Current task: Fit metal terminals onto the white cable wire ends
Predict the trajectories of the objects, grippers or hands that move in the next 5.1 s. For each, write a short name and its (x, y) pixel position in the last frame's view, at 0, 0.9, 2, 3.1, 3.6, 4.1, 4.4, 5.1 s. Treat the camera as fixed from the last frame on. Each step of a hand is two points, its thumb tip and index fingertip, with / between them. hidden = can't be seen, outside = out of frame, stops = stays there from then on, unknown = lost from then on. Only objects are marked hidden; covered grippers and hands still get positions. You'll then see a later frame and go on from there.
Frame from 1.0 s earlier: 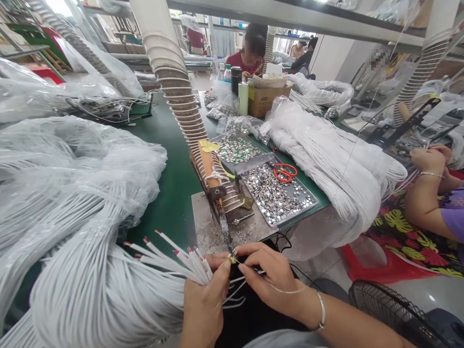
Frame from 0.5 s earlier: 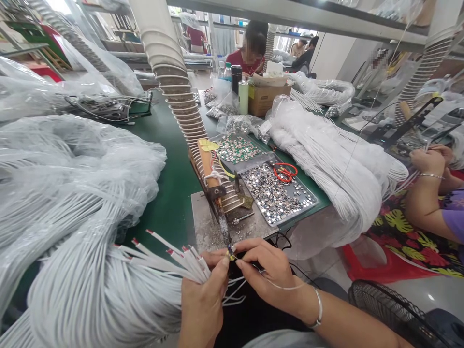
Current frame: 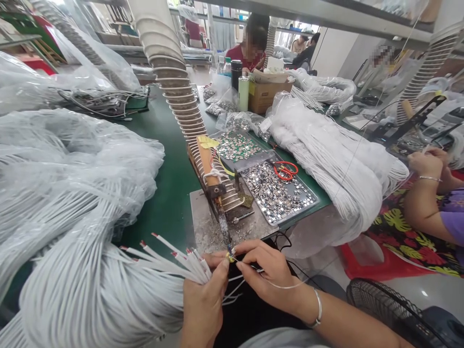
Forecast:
bundle of white cables: (96, 277) (70, 304) hidden hidden hidden (76, 286) (77, 284) (78, 291)
thin solder wire: (277, 286) (292, 279) (284, 299) (305, 220) (290, 196) (307, 221) (279, 295) (280, 308)
small metal terminal: (233, 254) (283, 305) hidden hidden hidden hidden hidden hidden
small metal terminal: hidden hidden hidden hidden hidden (273, 214) (238, 284) (237, 291)
left hand: (230, 259)/(224, 266) (198, 297)/(211, 303) unknown
right hand: (242, 265)/(243, 272) (261, 262)/(266, 273) (236, 293)/(237, 291) (280, 201)/(274, 201) (270, 188)/(269, 191) (272, 213)/(272, 216) (241, 288)/(237, 288) (244, 294)/(235, 295)

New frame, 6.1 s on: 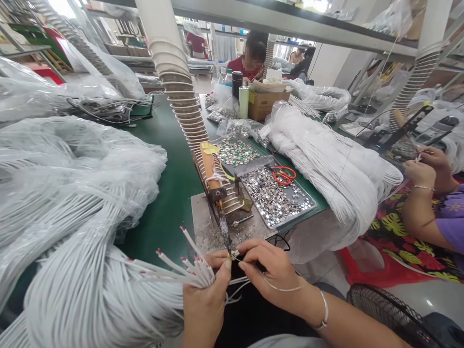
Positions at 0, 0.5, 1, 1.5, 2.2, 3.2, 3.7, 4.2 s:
bundle of white cables: (94, 282) (97, 278) (95, 281) (95, 285) (98, 278) (84, 289) (82, 303) (87, 297)
thin solder wire: (276, 288) (275, 285) (277, 290) (276, 293) (270, 279) (278, 292) (266, 324) (283, 322)
small metal terminal: (236, 254) (234, 255) (239, 272) (236, 267) (232, 252) hidden hidden hidden
left hand: (228, 259)/(230, 267) (227, 264)/(229, 270) (231, 274)/(229, 284) (229, 272)/(228, 282) (230, 256)/(225, 265) (217, 286)/(225, 289) (234, 313)/(230, 330) (223, 303)/(222, 278)
right hand: (245, 264)/(244, 273) (244, 265)/(243, 273) (244, 275)/(243, 282) (245, 276)/(243, 280) (240, 261)/(239, 266) (248, 272)/(250, 280) (224, 321)/(213, 323) (244, 333)/(246, 335)

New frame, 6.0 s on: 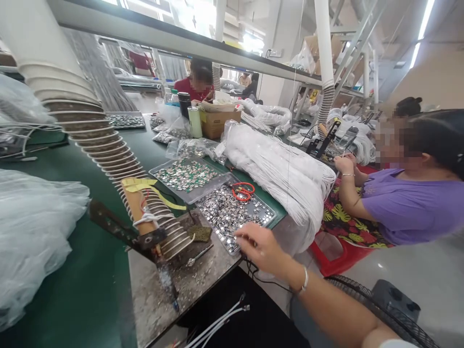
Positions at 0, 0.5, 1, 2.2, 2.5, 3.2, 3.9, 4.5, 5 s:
thin solder wire: hidden (267, 215) hidden (259, 343) outside outside outside stops
small metal terminal: hidden hidden (233, 254) (199, 344) (194, 328) (192, 316) (187, 313) (190, 315) (186, 312)
right hand: (240, 240)/(234, 239) (243, 214)/(241, 217) (234, 251)/(230, 255) (216, 329)/(197, 319) (207, 332)/(206, 338) (197, 325)/(196, 337) (191, 323)/(190, 336) stops

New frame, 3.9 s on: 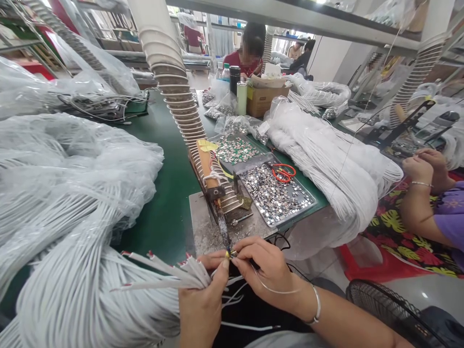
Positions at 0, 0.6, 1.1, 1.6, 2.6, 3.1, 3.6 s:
bundle of white cables: (87, 280) (89, 276) (90, 279) (91, 275) (91, 275) (93, 273) (88, 280)

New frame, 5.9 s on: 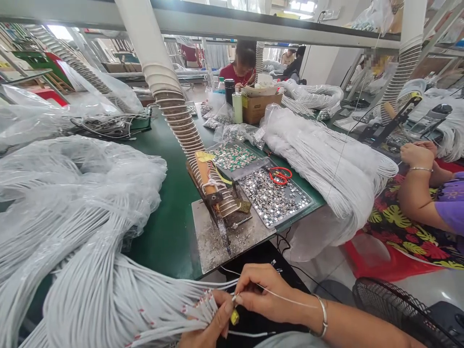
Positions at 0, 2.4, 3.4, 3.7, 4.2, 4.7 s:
bundle of white cables: (98, 288) (97, 273) (101, 288) (102, 287) (105, 285) (106, 282)
thin solder wire: (283, 298) (295, 262) (299, 305) (299, 305) (292, 295) (290, 291)
small metal terminal: hidden (256, 261) (240, 272) (239, 265) (235, 258) (233, 255)
left hand: (231, 298)/(234, 318) (239, 281)/(236, 285) (231, 277)/(234, 286) (229, 272)/(233, 279) (228, 265)/(234, 271) (226, 264)/(227, 271)
right hand: (237, 301)/(238, 303) (258, 262)/(257, 261) (257, 283)/(247, 277) (259, 277)/(259, 284) (253, 273)/(255, 280) (251, 270)/(254, 277)

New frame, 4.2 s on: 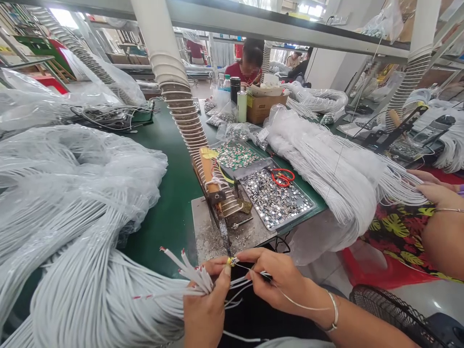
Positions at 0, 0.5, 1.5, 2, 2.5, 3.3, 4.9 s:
bundle of white cables: (98, 283) (99, 280) (98, 280) (100, 275) (95, 288) (88, 307) hidden
thin solder wire: (294, 302) (292, 298) (289, 295) (286, 290) (286, 292) outside (281, 291)
left hand: (227, 267)/(233, 274) (224, 266)/(226, 273) (224, 262)/(222, 270) (224, 261)/(221, 273) unknown
right hand: (253, 277)/(255, 285) (251, 273)/(254, 281) (250, 271)/(252, 279) (248, 270)/(250, 277) (248, 268)/(248, 274) (226, 322)/(219, 327) (233, 291)/(241, 290)

